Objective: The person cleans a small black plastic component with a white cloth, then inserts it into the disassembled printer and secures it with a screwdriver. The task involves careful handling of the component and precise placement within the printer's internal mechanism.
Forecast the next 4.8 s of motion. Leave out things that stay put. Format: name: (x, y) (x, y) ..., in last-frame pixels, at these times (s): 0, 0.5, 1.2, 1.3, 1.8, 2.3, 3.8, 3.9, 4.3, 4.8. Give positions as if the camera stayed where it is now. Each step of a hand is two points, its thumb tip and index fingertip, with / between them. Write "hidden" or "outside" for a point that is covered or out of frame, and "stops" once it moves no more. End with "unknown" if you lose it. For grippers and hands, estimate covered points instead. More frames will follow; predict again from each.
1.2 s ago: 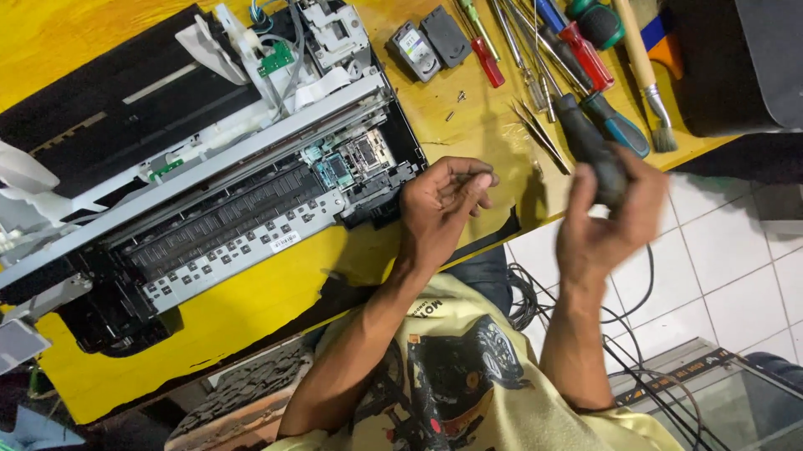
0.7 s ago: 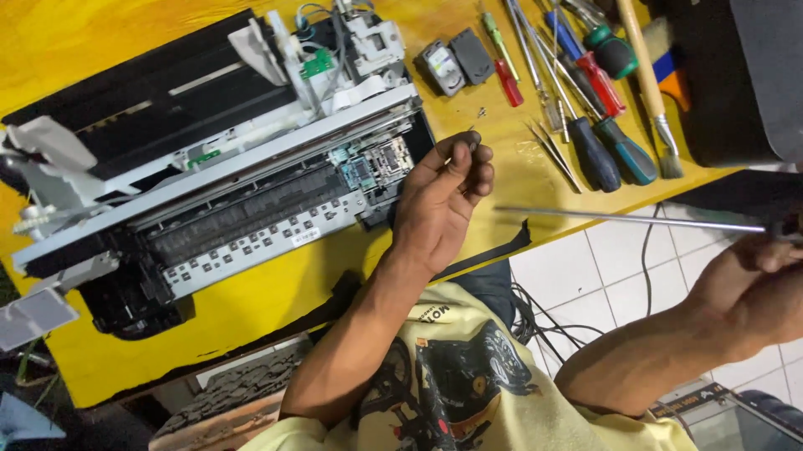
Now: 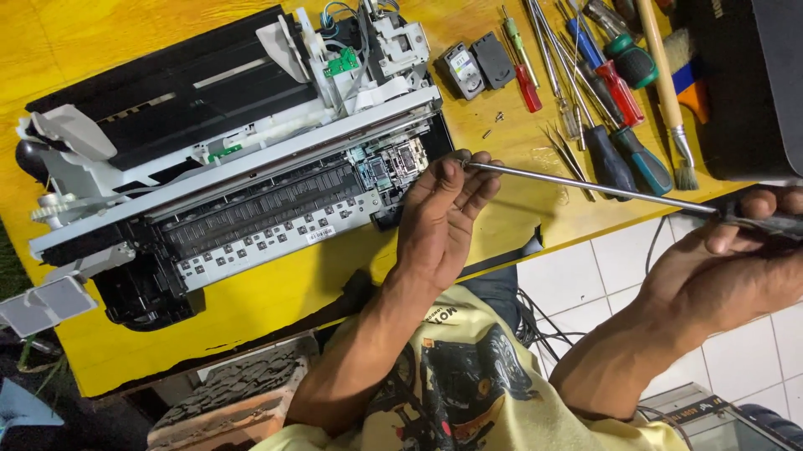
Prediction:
long black-handled screwdriver: (678, 204) (659, 208) (660, 229) (658, 229) (660, 234) (659, 234) (643, 278) (654, 304) (643, 279) (633, 210)
small screw: (463, 163) (438, 162) (430, 163) (430, 163) (430, 163) (430, 162) hidden hidden hidden hidden
left hand: (457, 169)/(465, 161) (433, 165)/(444, 159) (423, 164)/(437, 158) (423, 163)/(437, 160) (422, 164)/(438, 160) (422, 163)/(437, 160) (419, 180)/(437, 180) (435, 190)/(452, 196) (432, 207)/(458, 204) (431, 216)/(429, 204)
right hand: outside/(800, 205) outside/(792, 214) outside/(794, 250) outside/(796, 248) outside/(774, 272) outside/(799, 254) (745, 314)/(726, 322) (744, 352)/(747, 364) (776, 330)/(780, 311) (777, 246)/(708, 213)

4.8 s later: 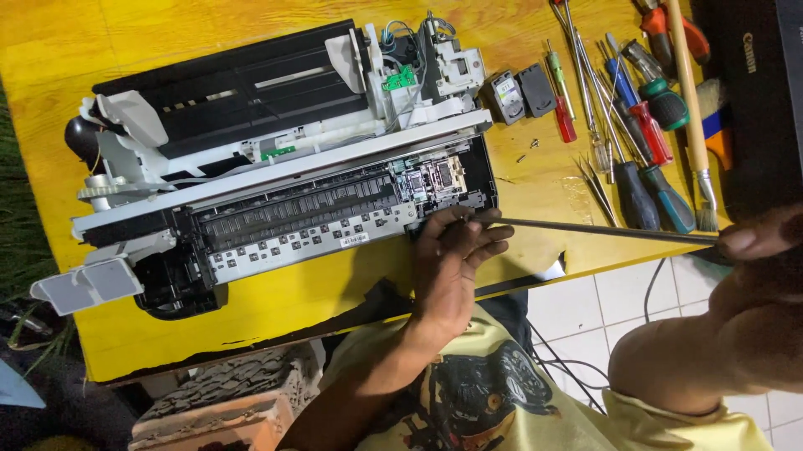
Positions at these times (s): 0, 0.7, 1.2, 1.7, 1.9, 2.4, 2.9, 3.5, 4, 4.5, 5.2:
long black-handled screwdriver: (678, 238) (683, 139) (612, 129) (612, 140) (612, 148) (593, 167) (588, 176) (584, 188) (614, 163) (584, 168) (625, 155)
left hand: (475, 225)/(471, 214) (448, 194)/(457, 185) (444, 186)/(449, 199) (429, 190)/(454, 200) (428, 189)/(444, 197) (430, 196)/(435, 198) (428, 197)/(439, 193) (425, 209)/(443, 188) (426, 201)/(443, 199) (435, 197)/(448, 198) (421, 201)/(448, 196)
right hand: outside/(752, 247) (756, 92)/(761, 30) (597, 154)/(685, 50) (589, 166)/(672, 66) (576, 176)/(649, 90) (599, 221)/(624, 134) (587, 229)/(621, 148) (589, 243)/(614, 157) (598, 190)/(659, 112) (598, 215)/(625, 112) (673, 194)/(703, 94)

